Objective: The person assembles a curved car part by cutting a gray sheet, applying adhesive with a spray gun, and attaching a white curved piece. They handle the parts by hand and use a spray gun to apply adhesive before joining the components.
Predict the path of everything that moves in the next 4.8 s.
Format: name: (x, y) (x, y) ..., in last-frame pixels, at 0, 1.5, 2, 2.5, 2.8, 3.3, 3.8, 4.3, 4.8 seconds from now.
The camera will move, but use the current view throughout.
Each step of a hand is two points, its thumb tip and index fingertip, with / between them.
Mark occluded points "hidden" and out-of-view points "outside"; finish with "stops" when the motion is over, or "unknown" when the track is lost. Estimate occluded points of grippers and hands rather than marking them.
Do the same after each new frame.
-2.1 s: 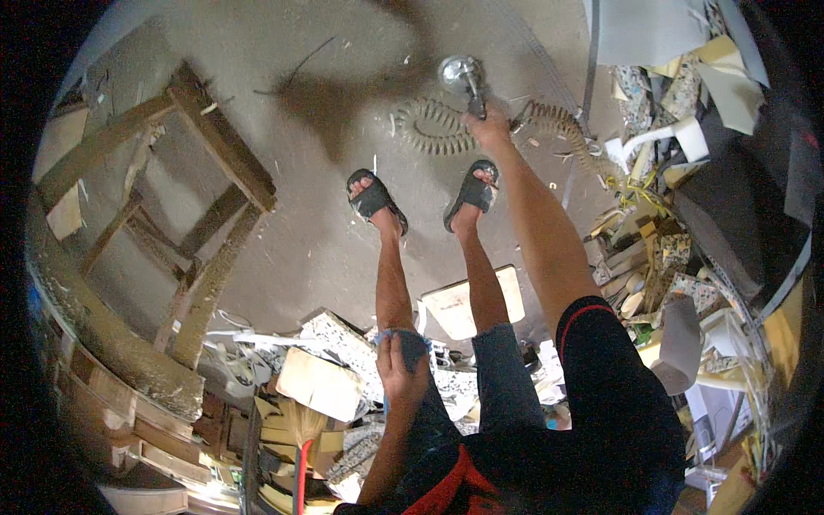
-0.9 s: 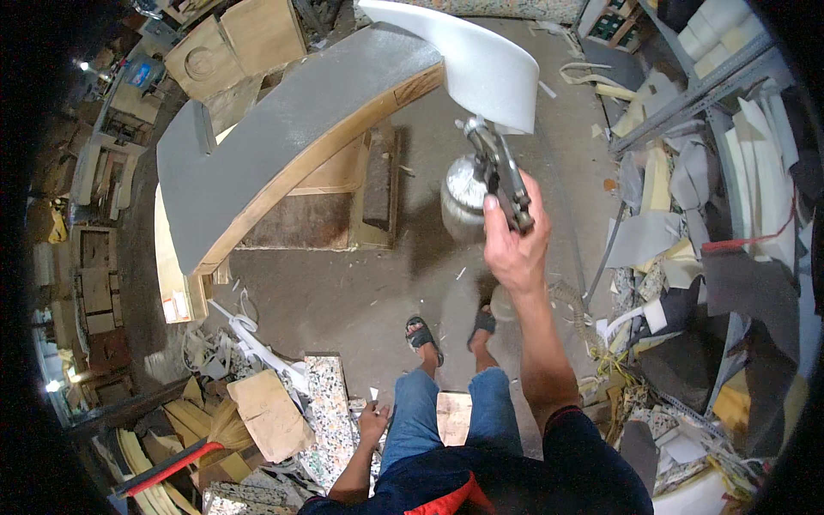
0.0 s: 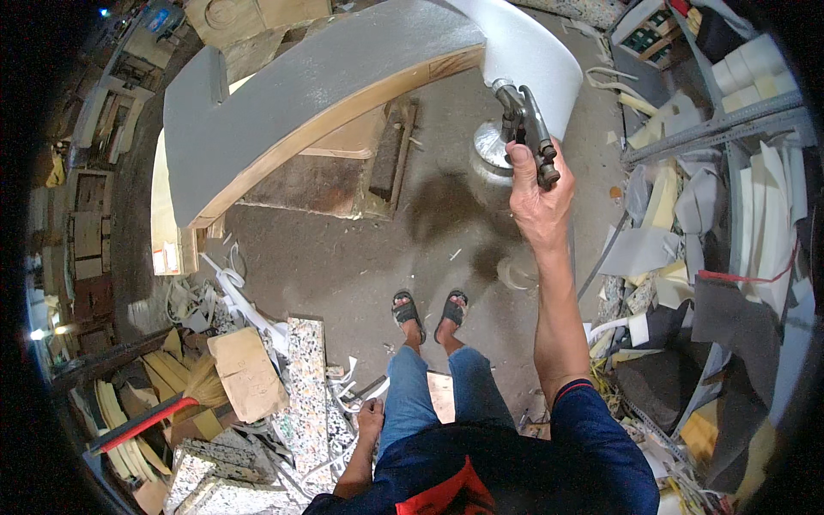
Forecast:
metal spray gun with canister and coiled hose: (510, 139) (252, 311) (277, 283) (389, 233) (452, 190) (443, 199) (268, 303) (226, 303) (217, 313)
left hand: (379, 401)/(375, 400) (311, 406)/(313, 405) (306, 410)/(309, 411) (315, 393)/(317, 393) (317, 388)/(319, 390) (312, 384)/(315, 386) (282, 370)/(285, 368) (283, 379)/(289, 380) (282, 370)/(288, 371)
right hand: (510, 145)/(522, 128) (254, 338)/(265, 296) (273, 305)/(287, 271) (385, 247)/(413, 215) (449, 197)/(475, 178) (447, 203)/(456, 204) (265, 316)/(284, 291) (222, 320)/(236, 293) (213, 332)/(227, 302)

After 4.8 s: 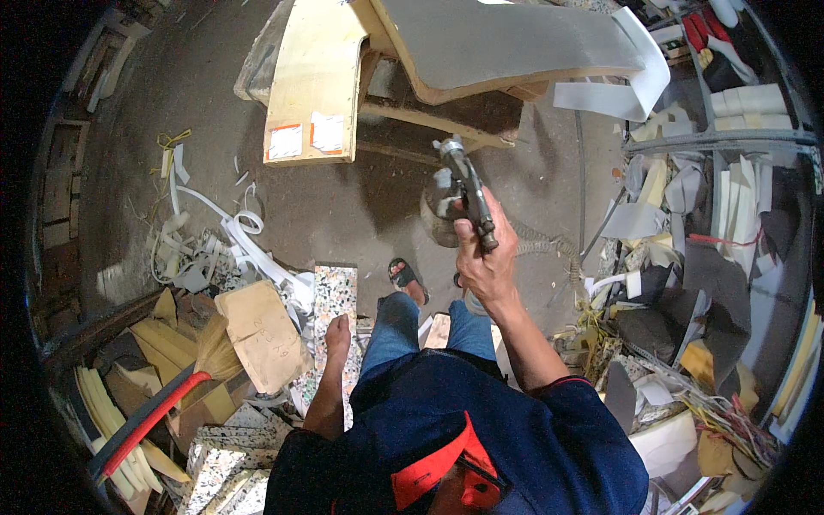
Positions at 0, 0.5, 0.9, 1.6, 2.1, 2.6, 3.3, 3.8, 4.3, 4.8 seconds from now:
metal spray gun with canister and coiled hose: (455, 197) (494, 214) (530, 234) (581, 213) (595, 211) (586, 228) (594, 210) (596, 206) (603, 202) (604, 208)
curved gray-covered wooden panel with white foam end: (489, 46) (489, 46) (489, 46) (489, 46) (519, 48) (516, 46) (524, 55) (525, 68) (519, 69) (533, 59)
left hand: (343, 317)/(344, 319) (344, 314)/(344, 317) (342, 284)/(344, 294) (403, 218)/(396, 240) (550, 38)/(496, 19) (547, 34)/(488, 13) (545, 34)/(476, 20) (548, 37)/(477, 31) (526, 36)/(469, 37) (549, 30)/(508, 48)
right hand: (448, 221)/(473, 186) (490, 231)/(509, 201) (542, 248)/(544, 229) (582, 220)/(583, 220) (600, 219)/(597, 223) (590, 233)/(585, 240) (599, 216)/(595, 221) (603, 211)/(598, 216) (609, 206)/(603, 211) (611, 212)/(605, 218)

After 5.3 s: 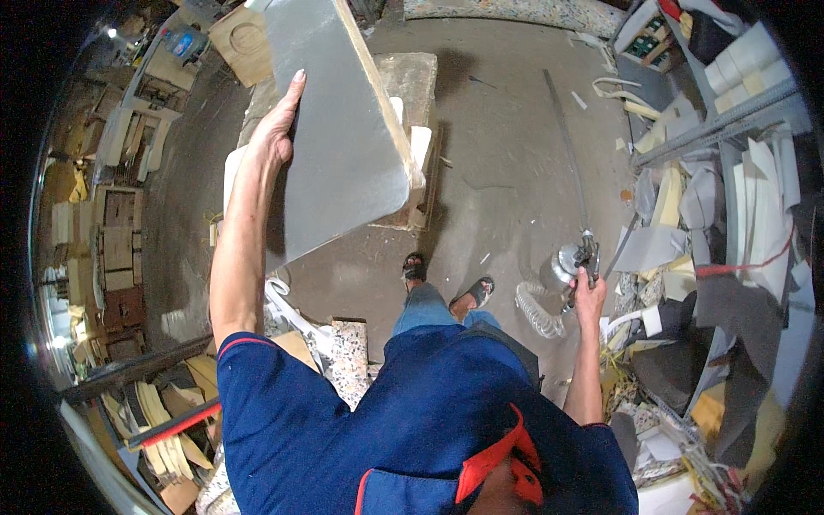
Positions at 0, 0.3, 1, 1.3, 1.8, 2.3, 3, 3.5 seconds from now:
metal spray gun with canister and coiled hose: (574, 264) (578, 262) (570, 262) (571, 263) (542, 243) (515, 203) (509, 190) (510, 200)
curved gray-covered wooden panel with white foam end: (341, 142) (336, 157) (374, 137) (378, 134) (383, 137) (392, 169) stops
left hand: (303, 69)/(315, 91) (289, 95)/(301, 110) (327, 94)/(328, 106) (335, 97)/(321, 117) (328, 129)/(305, 146) (320, 312)/(325, 321) (446, 419)/(444, 423) (431, 415)/(431, 420)
right hand: (582, 268)/(578, 275) (585, 267)/(582, 275) (577, 271)/(575, 276) (578, 270)/(576, 276) (552, 253)/(556, 229) (528, 200)/(525, 187) (510, 190)/(510, 175) (512, 197)/(512, 185)

